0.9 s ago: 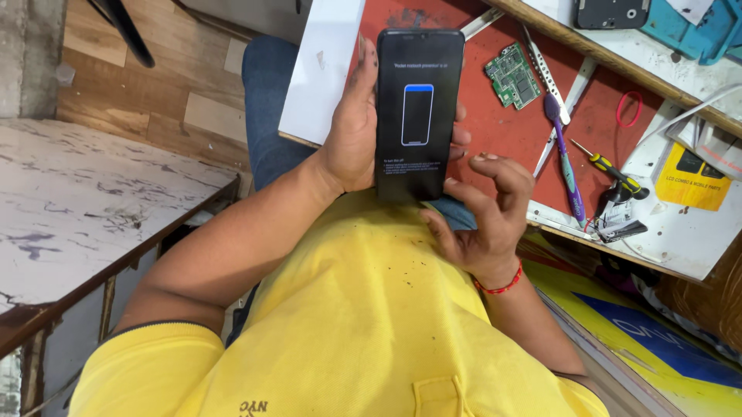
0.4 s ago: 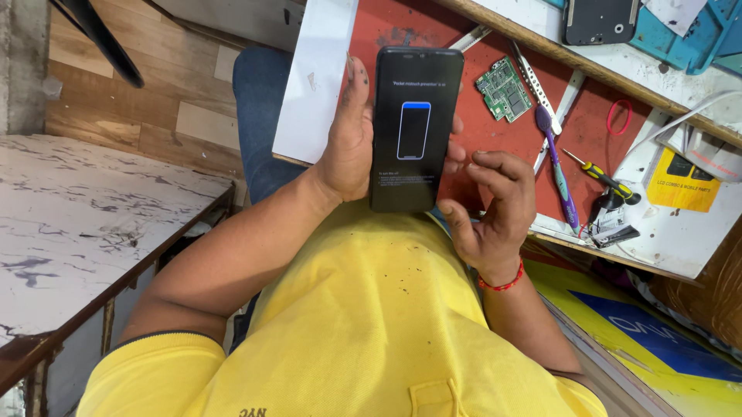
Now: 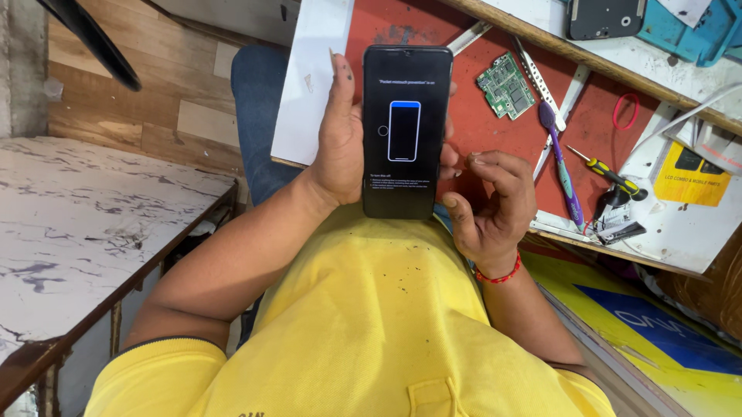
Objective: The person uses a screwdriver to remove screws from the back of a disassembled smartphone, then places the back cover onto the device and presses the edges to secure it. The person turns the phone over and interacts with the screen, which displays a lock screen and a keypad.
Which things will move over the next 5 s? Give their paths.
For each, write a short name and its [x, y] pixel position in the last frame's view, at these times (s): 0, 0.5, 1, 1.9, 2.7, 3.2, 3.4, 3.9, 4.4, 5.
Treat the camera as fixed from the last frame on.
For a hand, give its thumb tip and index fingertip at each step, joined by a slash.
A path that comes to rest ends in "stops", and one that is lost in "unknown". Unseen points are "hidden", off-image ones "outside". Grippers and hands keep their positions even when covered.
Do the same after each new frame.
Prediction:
left hand: [330, 63]/[442, 94] [317, 65]/[444, 91] [316, 79]/[437, 98] [339, 69]/[443, 113] [342, 68]/[444, 95] [343, 72]/[440, 79] [343, 71]/[439, 78] [329, 63]/[427, 70] [334, 69]/[429, 80] [343, 72]/[422, 74]
right hand: [441, 194]/[474, 163] [441, 199]/[475, 163] [440, 198]/[475, 162] [458, 153]/[452, 127] [485, 135]/[476, 126] [391, 243]/[404, 200] [422, 192]/[470, 123] [455, 174]/[454, 149] [401, 215]/[390, 187] [375, 212]/[409, 148]

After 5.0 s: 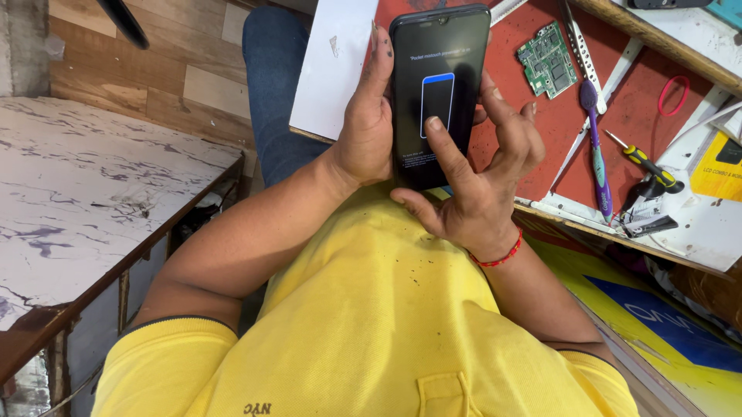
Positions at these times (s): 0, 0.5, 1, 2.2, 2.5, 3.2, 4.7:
black smartphone: [437, 101] [436, 101] [427, 100] [425, 60] [418, 58] [425, 78] [477, 44]
left hand: [372, 36]/[459, 42] [370, 32]/[464, 50] [358, 28]/[459, 50] [344, 1]/outside outside [398, 12]/outside [593, 244]/[604, 201]
right hand: [394, 191]/[436, 125] [418, 191]/[473, 124] [483, 149]/[488, 124] [404, 170]/[506, 81] [402, 161]/[495, 87] [422, 159]/[502, 69] unknown

